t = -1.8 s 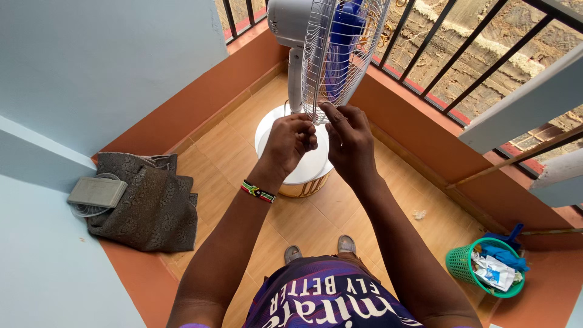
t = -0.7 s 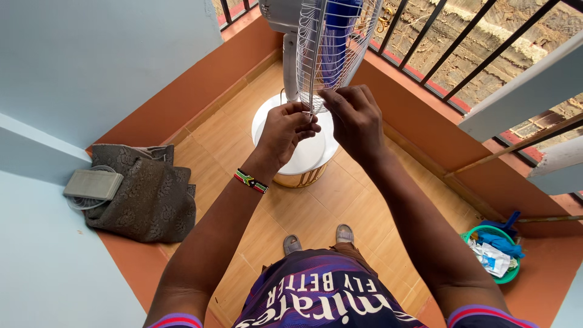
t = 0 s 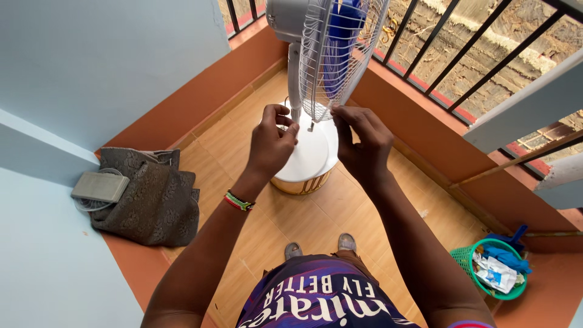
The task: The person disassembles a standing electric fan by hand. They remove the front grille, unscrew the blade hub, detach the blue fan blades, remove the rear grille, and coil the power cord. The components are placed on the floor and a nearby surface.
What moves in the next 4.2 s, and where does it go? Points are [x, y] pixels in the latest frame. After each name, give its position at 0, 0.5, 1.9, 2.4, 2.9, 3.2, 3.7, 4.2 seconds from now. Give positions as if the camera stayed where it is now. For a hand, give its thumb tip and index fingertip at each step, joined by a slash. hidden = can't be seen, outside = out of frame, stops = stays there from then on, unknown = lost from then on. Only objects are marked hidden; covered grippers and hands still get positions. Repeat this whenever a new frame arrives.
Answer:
white wire front grille: [353, 46] [332, 1] outside outside outside outside outside [316, 15]
round white grille cap: hidden hidden hidden hidden hidden outside outside [344, 16]
left hand: [295, 126]/[287, 115] outside outside outside outside outside outside outside
right hand: [335, 115]/[335, 110] outside outside outside outside outside outside outside

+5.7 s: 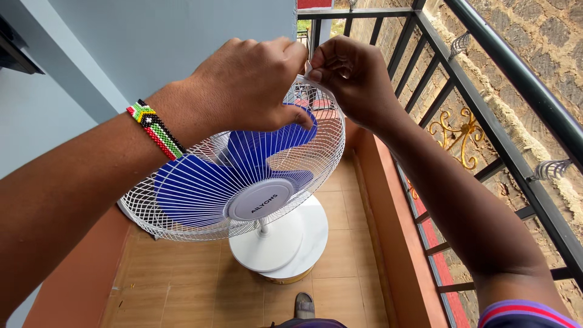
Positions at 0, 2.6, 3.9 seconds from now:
white wire front grille: [248, 178] [269, 320] [142, 279]
round white grille cap: [261, 200] outside [145, 277]
right hand: [308, 76]/[314, 69] [324, 287]/[366, 264] outside

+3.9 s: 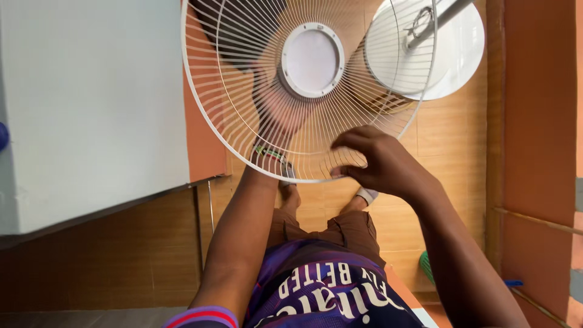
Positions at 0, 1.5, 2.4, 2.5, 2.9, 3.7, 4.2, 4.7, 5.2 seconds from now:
white wire front grille: [310, 62] [333, 86] [332, 94] [334, 92] [333, 91] [334, 94] [331, 99] [347, 89] [343, 92]
round white grille cap: [312, 60] [320, 84] [334, 89] [336, 87] [336, 87] [327, 90] [322, 104] [347, 84] [345, 85]
left hand: [275, 65]/[305, 58] [308, 73]/[312, 54] [289, 75]/[328, 81] [295, 76]/[334, 82] [308, 83]/[339, 88] [307, 85]/[330, 84] [305, 80]/[329, 86] [299, 79]/[332, 83] [318, 93]/[339, 93]
right hand: [336, 172]/[336, 145] [334, 75]/[321, 71] [331, 117]/[318, 97] [330, 114]/[321, 95] [330, 120]/[321, 109] [321, 117]/[325, 99] [332, 123]/[323, 107] [335, 108]/[330, 92] [333, 107]/[325, 96]

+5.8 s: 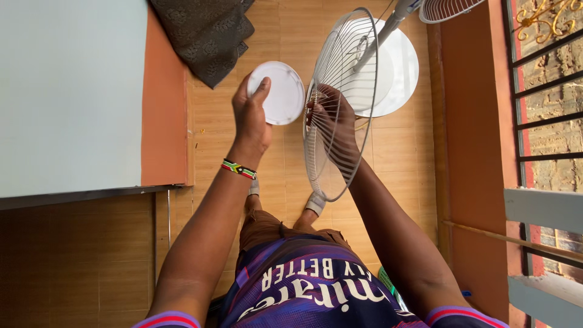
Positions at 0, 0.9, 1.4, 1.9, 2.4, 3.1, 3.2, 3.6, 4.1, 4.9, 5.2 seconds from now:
white wire front grille: [337, 105] [307, 99] [292, 95] [279, 89] [245, 68] [205, 93] [206, 96] [206, 100] [217, 103] stops
round white grille cap: [276, 93] [253, 92] [245, 79] [230, 96] [212, 109] [219, 120] [219, 121] [220, 124] [224, 114] stops
left hand: [266, 79]/[266, 67] [237, 94]/[231, 52] [188, 85]/[185, 79] [146, 107]/[132, 97] [149, 131]/[148, 124] [182, 132]/[179, 131] [185, 134]/[183, 133] [186, 136]/[184, 135] [188, 131]/[181, 134] [203, 135]/[207, 131] [254, 124]/[254, 115]
right hand: [313, 104]/[316, 88] [261, 127]/[261, 113] [237, 121]/[236, 111] [221, 123]/[224, 121] [186, 102]/[166, 88] [191, 107]/[177, 97] [195, 109]/[180, 99] [197, 113]/[182, 104] [192, 111]/[174, 101] [216, 108]/[204, 81] [267, 97]/[266, 71]

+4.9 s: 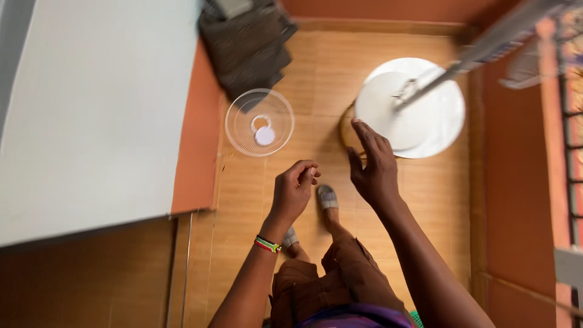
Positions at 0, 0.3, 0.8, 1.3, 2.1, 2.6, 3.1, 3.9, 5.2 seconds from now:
left hand: [313, 169]/[316, 165] [394, 175]/[392, 164] [569, 128]/[567, 121] outside outside outside outside outside outside
right hand: [349, 148]/[354, 119] [453, 161]/[480, 138] outside outside outside outside outside outside outside

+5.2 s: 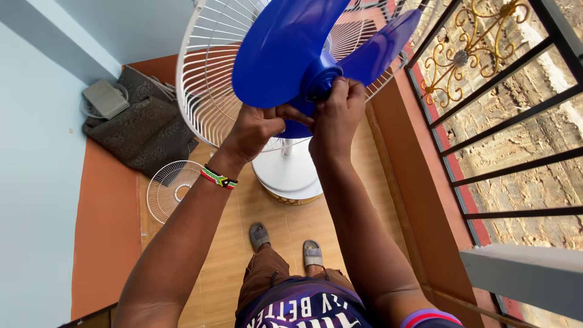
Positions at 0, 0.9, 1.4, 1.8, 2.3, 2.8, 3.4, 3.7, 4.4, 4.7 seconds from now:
blue fan blades: [317, 73] [355, 78] [341, 79] [325, 82] [325, 73] [329, 74] [338, 72] [338, 76] [317, 76] [322, 72]
blue blade hub nut: [329, 84] [367, 88] [356, 86] [335, 94] [333, 83] [332, 84] [347, 80] [344, 83] [323, 82] [328, 82]
left hand: [284, 125]/[300, 90] [332, 123]/[356, 99] [311, 131]/[331, 112] [294, 134]/[288, 96] [306, 104]/[295, 77] [312, 103]/[303, 70] [324, 85]/[335, 51] [316, 102]/[315, 72] [305, 135]/[310, 118] [320, 123]/[309, 80]
right hand: [343, 74]/[337, 81] [367, 88]/[366, 93] [364, 81]/[341, 112] [332, 108]/[354, 94] [326, 92]/[337, 76] [324, 84]/[337, 80] [333, 84]/[352, 79] [342, 78]/[352, 87] [358, 88]/[359, 81] [339, 99]/[335, 74]

